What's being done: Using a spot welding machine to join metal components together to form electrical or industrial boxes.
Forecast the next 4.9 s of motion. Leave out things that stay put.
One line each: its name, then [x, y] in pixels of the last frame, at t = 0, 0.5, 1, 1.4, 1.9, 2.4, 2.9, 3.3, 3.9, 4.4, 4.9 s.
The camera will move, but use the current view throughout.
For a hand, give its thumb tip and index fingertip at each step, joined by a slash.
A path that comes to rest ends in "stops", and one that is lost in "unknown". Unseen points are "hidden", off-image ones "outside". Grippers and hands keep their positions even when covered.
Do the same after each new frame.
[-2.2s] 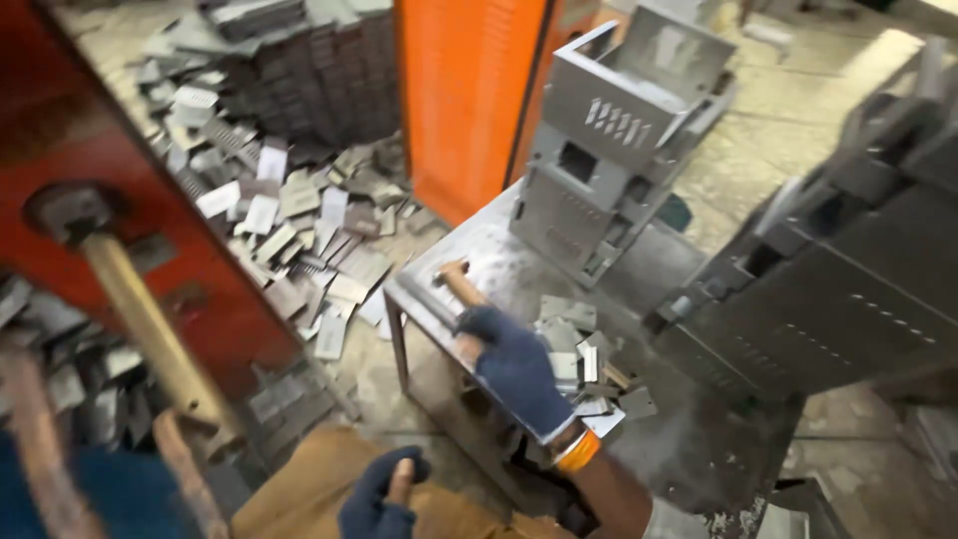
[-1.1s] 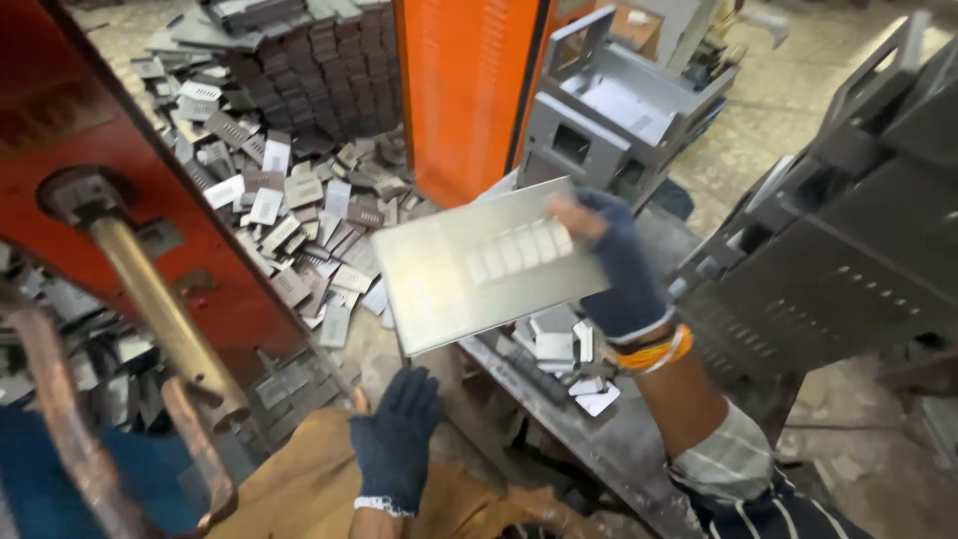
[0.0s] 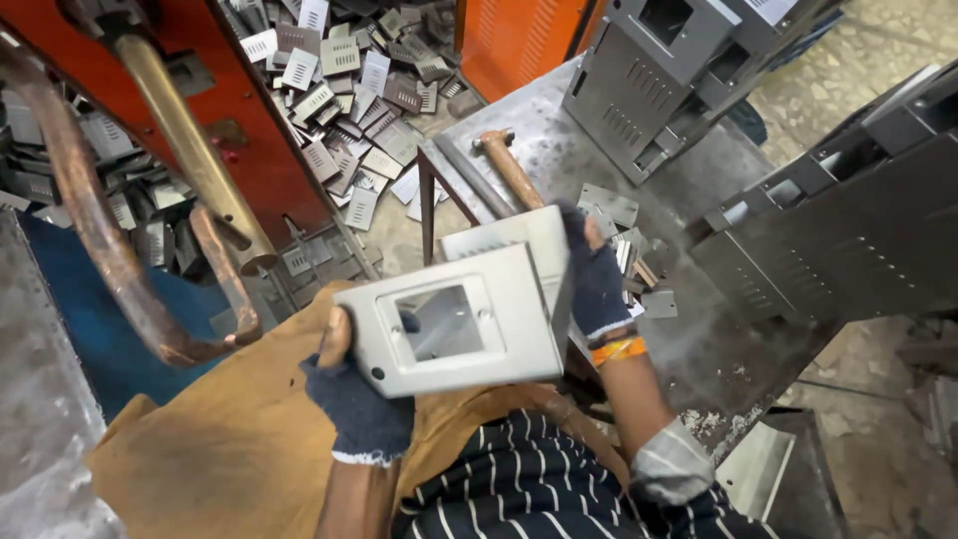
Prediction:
beige-grey sheet metal housing: [457, 311] [417, 324] [231, 321] [315, 309] [258, 335] [278, 339] [297, 322] [302, 330] [286, 350] [285, 356] [291, 358]
small bent metal bracket: hidden hidden hidden hidden [566, 247] [499, 228] [323, 270] [284, 317] [268, 337] [268, 355] [276, 360]
left hand: [333, 315]/[378, 311] [287, 396]/[337, 344] [118, 376]/[120, 336] [186, 305]/[197, 306] [248, 265]/[258, 269] [207, 271]/[223, 275] [183, 286]/[192, 327] [176, 294]/[184, 313] [160, 295]/[172, 321] [232, 331]/[177, 334] [185, 313]/[192, 296]
right hand: [589, 223]/[564, 215] [499, 259]/[491, 258] [322, 268]/[295, 280] [434, 279]/[426, 282] [567, 257]/[564, 237] [538, 190]/[505, 211] [339, 281]/[321, 278] [299, 316]/[286, 303] [263, 360]/[251, 350] [271, 382]/[255, 373] [268, 390]/[253, 380]

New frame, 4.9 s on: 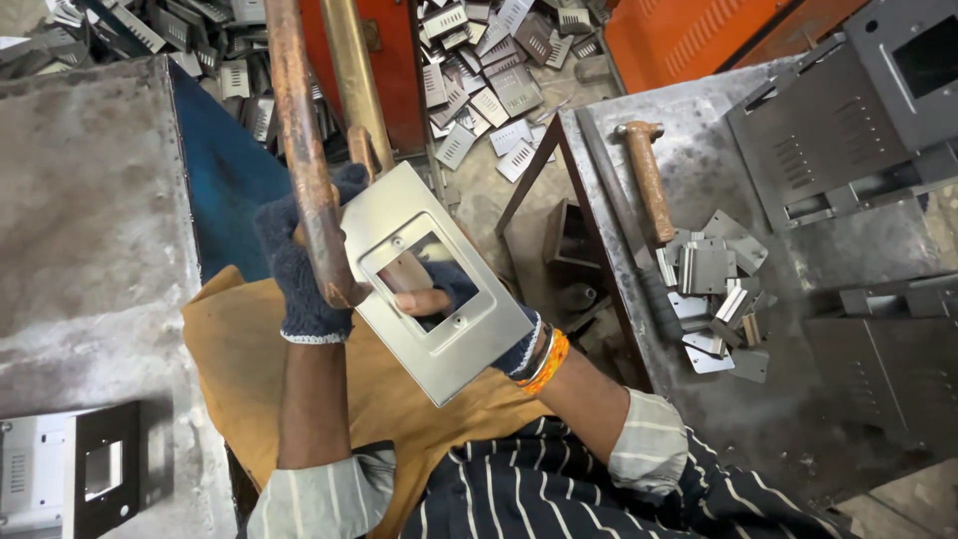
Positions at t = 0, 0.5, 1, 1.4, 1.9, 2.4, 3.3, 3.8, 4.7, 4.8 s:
beige-grey sheet metal housing: [430, 281] [432, 282] [433, 276] [439, 278] [421, 248] [336, 242] [348, 235] [368, 243] [292, 392] [187, 385]
small bent metal bracket: [407, 277] [408, 278] [412, 275] [417, 276] [425, 247] [411, 244] [377, 236] [395, 243] [287, 427] [209, 444]
left hand: [346, 204]/[352, 189] [343, 203]/[357, 197] [350, 202]/[360, 196] [355, 219]/[349, 202] [294, 220]/[324, 233] [383, 317]/[353, 253] [275, 309]/[231, 198] [241, 298]/[266, 215] [148, 402]/[197, 403] [8, 476]/[105, 480]
right hand: [398, 304]/[379, 287] [403, 301]/[385, 283] [408, 297]/[390, 293] [413, 303]/[395, 295] [547, 236]/[496, 225] [413, 217]/[402, 207] [431, 207]/[413, 196] [437, 200]/[415, 184] [337, 402]/[342, 364] [278, 441]/[255, 372]

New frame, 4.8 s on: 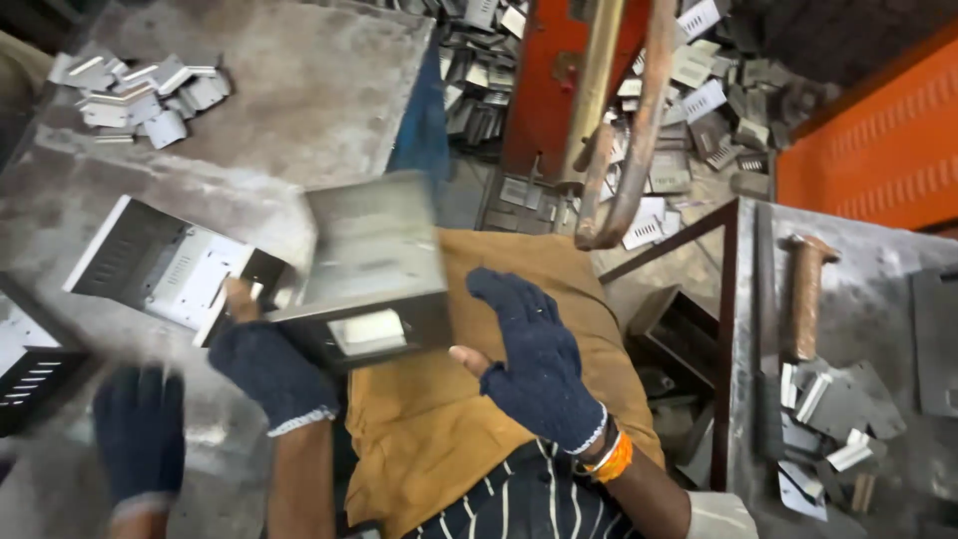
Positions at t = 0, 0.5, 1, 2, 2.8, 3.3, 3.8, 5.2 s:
beige-grey sheet metal housing: [367, 277] [220, 257] [257, 255] hidden hidden hidden [411, 260] [411, 260]
small bent metal bracket: [368, 331] [271, 278] hidden hidden hidden hidden hidden hidden
grey sheet metal housing: hidden hidden hidden outside outside [709, 319] [619, 270] [519, 231]
left hand: [246, 276]/[291, 317] [147, 296]/[189, 300] [301, 229]/[307, 242] [748, 333]/[738, 350] [739, 248]/[795, 267] [613, 268]/[636, 267] [504, 225]/[551, 234] [518, 251]/[523, 164]
right hand: [456, 352]/[476, 288] [496, 352]/[504, 315] [528, 343]/[538, 311] outside outside [815, 337]/[794, 343] [737, 244]/[688, 245] [816, 390]/[890, 391]

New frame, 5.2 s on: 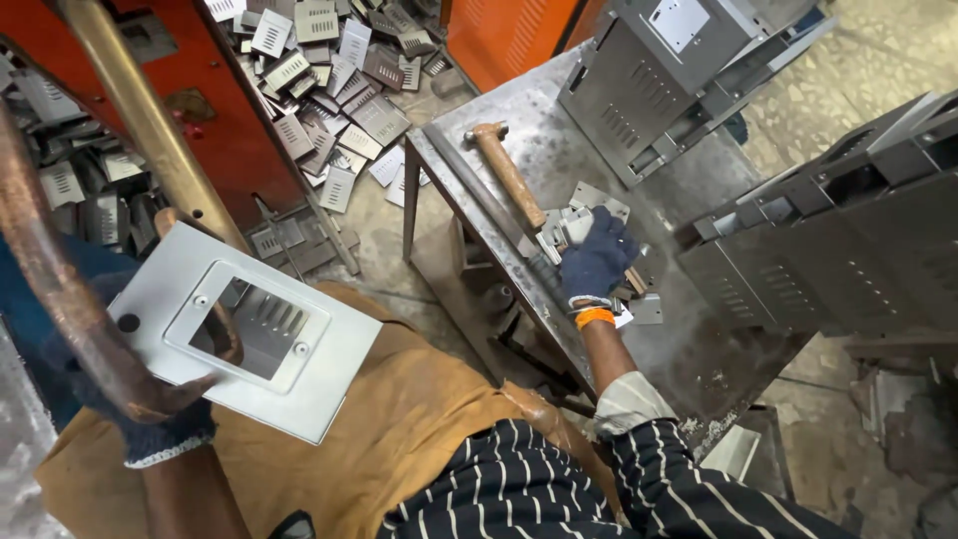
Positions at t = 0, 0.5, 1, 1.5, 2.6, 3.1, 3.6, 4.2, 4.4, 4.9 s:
grey sheet metal housing: [244, 329] [282, 334] [257, 336] [299, 327] [314, 361] stops
small bent metal bracket: [570, 229] [542, 240] [599, 224] [503, 233] [275, 371] [278, 368] [277, 376] [270, 370] [268, 373] [276, 370]
left hand: [266, 342]/[178, 275] [258, 364]/[154, 288] [94, 307]/[117, 303] [144, 316]/[132, 301] [185, 319]/[179, 311] [212, 326]/[177, 319] [214, 316]/[191, 315] [210, 322]/[176, 319] [210, 324]/[175, 319] [201, 322]/[181, 319]
right hand: [565, 246]/[599, 212] [571, 223]/[563, 229] [592, 226]/[605, 221] [516, 236]/[514, 234] [273, 395]/[262, 379] [274, 395]/[278, 384] [268, 400]/[258, 375] [265, 398]/[252, 387] [264, 401]/[251, 394] [270, 400]/[260, 378]

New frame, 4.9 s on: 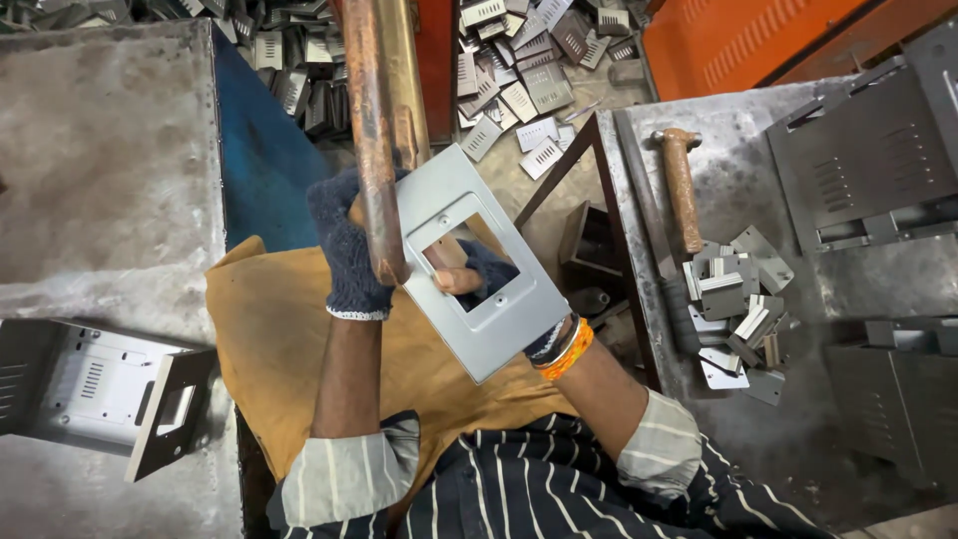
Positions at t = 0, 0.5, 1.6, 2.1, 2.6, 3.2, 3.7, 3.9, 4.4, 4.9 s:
grey sheet metal housing: [472, 262] [471, 268] [427, 201] [410, 199] [417, 202] [419, 215] [483, 235] [514, 284] [500, 303] [467, 323]
small bent metal bracket: [445, 258] [443, 264] hidden hidden hidden [437, 225] [486, 238] [515, 290] [500, 310] [460, 365]
left hand: [394, 191]/[381, 181] [383, 193]/[385, 208] [423, 294]/[379, 184] [409, 293]/[433, 203] [433, 288]/[439, 232] [395, 305]/[310, 159] [311, 277]/[326, 261] [320, 268]/[384, 253] [392, 271]/[417, 285] [331, 298]/[383, 338]
right hand: [438, 279]/[424, 259] [441, 282]/[421, 245] [494, 196]/[474, 193] [474, 193]/[448, 184] [483, 189]/[457, 185] [488, 206]/[472, 191] [555, 216]/[527, 209] [586, 258]/[572, 257] [558, 308]/[560, 298] [547, 350]/[550, 328]

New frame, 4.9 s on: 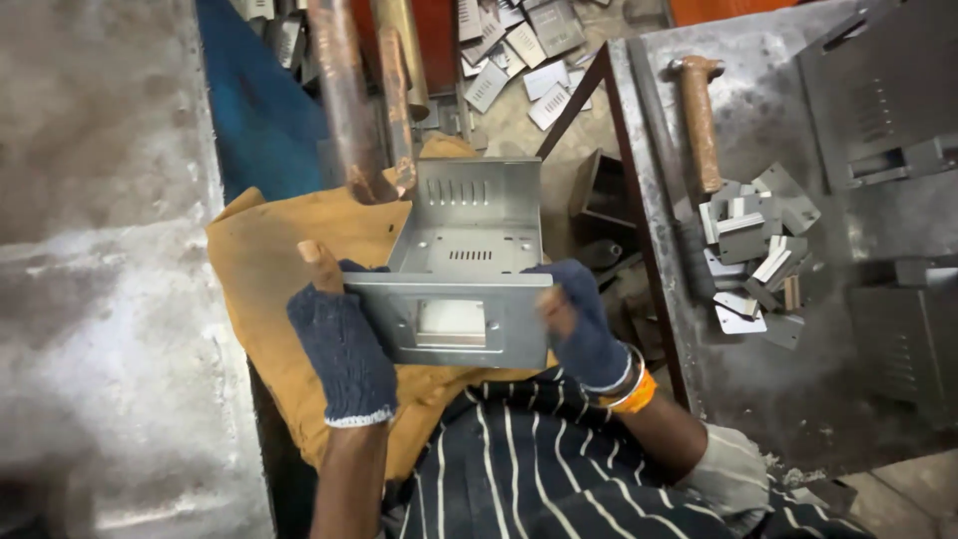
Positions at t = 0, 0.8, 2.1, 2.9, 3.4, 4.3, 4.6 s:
grey sheet metal housing: [457, 277] [400, 279] hidden hidden hidden hidden hidden
small bent metal bracket: [451, 320] [383, 356] hidden hidden hidden hidden hidden
grey sheet metal housing: outside outside outside outside [889, 93] [409, 156] [411, 166]
left hand: [307, 252]/[369, 294] [255, 284]/[308, 297] [375, 250]/[380, 244] [624, 234]/[622, 205] [610, 208]/[613, 173] [325, 109]/[326, 81] [291, 98]/[297, 71]
right hand: [542, 304]/[545, 280] [394, 312]/[396, 318] [536, 219]/[533, 220] outside [876, 164]/[928, 115] [505, 107]/[485, 124] [515, 132]/[488, 150]

